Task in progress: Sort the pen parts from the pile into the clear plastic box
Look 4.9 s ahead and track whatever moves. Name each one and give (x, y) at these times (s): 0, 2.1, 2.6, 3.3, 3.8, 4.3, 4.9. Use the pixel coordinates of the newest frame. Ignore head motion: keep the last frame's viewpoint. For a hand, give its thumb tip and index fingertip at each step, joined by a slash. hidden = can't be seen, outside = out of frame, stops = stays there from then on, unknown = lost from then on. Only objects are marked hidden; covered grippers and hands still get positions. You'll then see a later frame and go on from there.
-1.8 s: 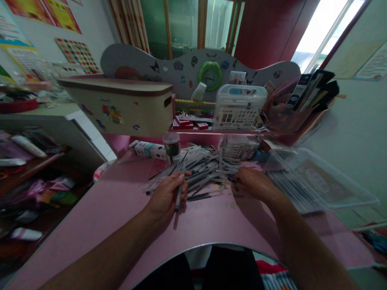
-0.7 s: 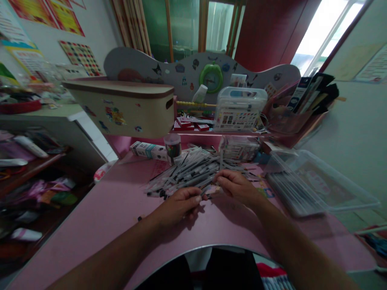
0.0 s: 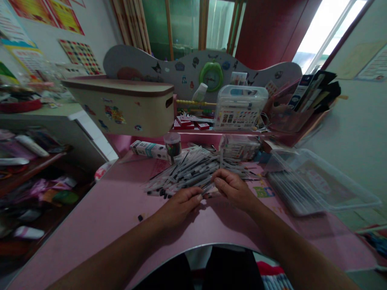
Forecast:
gray translucent pen: (207, 188) (266, 176) (306, 172) hidden hidden hidden hidden
left hand: (207, 198)/(208, 200) (191, 191)/(195, 189) (191, 192)/(194, 191) (190, 191)/(193, 190) (187, 186)/(193, 182) (189, 190)/(192, 191) (188, 182)/(189, 184)
right hand: (214, 180)/(213, 184) (264, 177)/(261, 180) (320, 182)/(326, 188) (268, 175)/(271, 180) (215, 181)/(214, 184) (210, 187)/(208, 185) (210, 189)/(207, 191)

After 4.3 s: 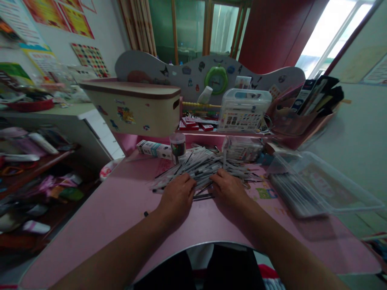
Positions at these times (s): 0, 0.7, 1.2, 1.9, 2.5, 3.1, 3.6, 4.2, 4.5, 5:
gray translucent pen: hidden hidden (189, 169) (188, 170) (191, 172) (204, 179) (202, 183) stops
left hand: (193, 189)/(196, 190) (192, 182)/(193, 183) (189, 171)/(189, 173) (190, 174)/(187, 172) (191, 174)/(189, 173) (199, 187)/(198, 183) (198, 187)/(196, 183) (199, 189)/(197, 185) (201, 191)/(201, 190) (200, 191)/(201, 190)

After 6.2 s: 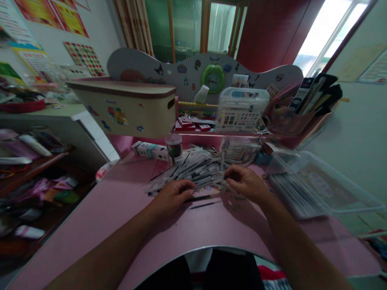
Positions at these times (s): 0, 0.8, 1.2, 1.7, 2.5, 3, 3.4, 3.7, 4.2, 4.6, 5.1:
gray translucent pen: (200, 186) (199, 186) (199, 185) (199, 185) (199, 185) (199, 184) (199, 184) (199, 185) (203, 186) (189, 171) (186, 177)
left hand: (198, 194)/(198, 193) (197, 193)/(197, 192) (195, 192)/(197, 189) (195, 191)/(196, 188) (195, 189)/(193, 188) (195, 188)/(192, 187) (194, 188)/(193, 187) (195, 188)/(193, 187) (196, 194)/(199, 194) (192, 182)/(188, 181) (193, 184)/(189, 176)
right hand: (229, 181)/(225, 180) (228, 181)/(225, 181) (227, 181)/(224, 182) (224, 181)/(224, 179) (221, 179)/(228, 191) (221, 184)/(223, 187) (221, 180)/(227, 190) (221, 184)/(223, 185) (220, 182)/(222, 187) (230, 172)/(228, 174) (226, 194)/(221, 196)

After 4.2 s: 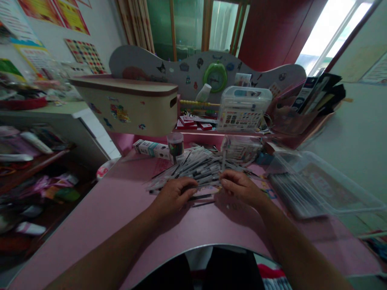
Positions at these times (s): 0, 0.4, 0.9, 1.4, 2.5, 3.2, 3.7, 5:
gray translucent pen: (204, 184) (191, 170) (187, 175) (184, 174) (191, 182) (191, 184) (196, 184) (305, 176)
left hand: (198, 192)/(200, 192) (194, 180)/(189, 179) (194, 182)/(191, 174) (192, 176)/(191, 178) (197, 181)/(195, 182) (200, 184)/(197, 184) (204, 190)/(202, 185) (193, 181)/(193, 175)
right hand: (222, 181)/(223, 186) (231, 171)/(229, 173) (227, 193)/(222, 195) (225, 192)/(223, 192) (208, 192)/(210, 199) (206, 194)/(204, 200) (204, 196)/(205, 204) (307, 172)/(322, 187)

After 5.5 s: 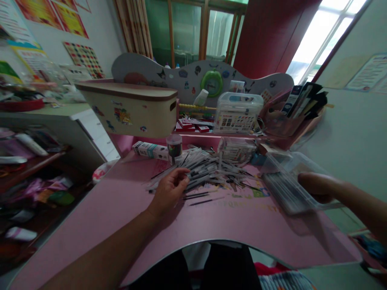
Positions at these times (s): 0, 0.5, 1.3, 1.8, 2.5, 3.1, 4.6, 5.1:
gray translucent pen barrel: hidden hidden (196, 176) (192, 182) (168, 165) (168, 168) (178, 171) (181, 174)
thin black pen refill: (197, 193) (197, 193) (197, 193) (197, 193) (197, 193) (204, 183) (197, 180) hidden
left hand: (190, 179)/(190, 174) (189, 177)/(188, 171) (190, 180)/(191, 174) (194, 185)/(195, 189) (178, 167)/(179, 172) (172, 166)/(174, 169) (177, 170)/(179, 172) (181, 173)/(182, 173)

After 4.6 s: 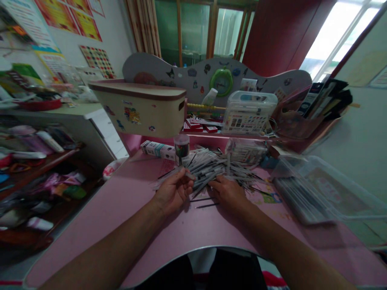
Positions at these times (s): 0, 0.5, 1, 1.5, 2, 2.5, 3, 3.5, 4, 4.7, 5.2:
gray translucent pen barrel: (185, 172) (188, 175) (192, 177) (194, 180) (193, 180) (194, 180) (194, 180) (193, 181) (193, 180) (186, 175) (180, 171)
left hand: (184, 171)/(187, 173) (188, 174)/(190, 174) (192, 178)/(193, 175) (195, 180)/(196, 177) (199, 182)/(199, 178) (199, 181)/(199, 178) (201, 183)/(200, 179) (201, 183)/(200, 179) (202, 183)/(201, 179) (194, 175)/(194, 178) (186, 172)/(188, 173)
right hand: (212, 189)/(209, 190) (215, 192)/(213, 191) (212, 186)/(214, 182) (210, 185)/(213, 183) (213, 182)/(213, 191) (212, 182)/(214, 193) (213, 183)/(214, 194) (212, 186)/(213, 189) (213, 184)/(215, 193) (233, 166)/(232, 170) (235, 173)/(229, 173)

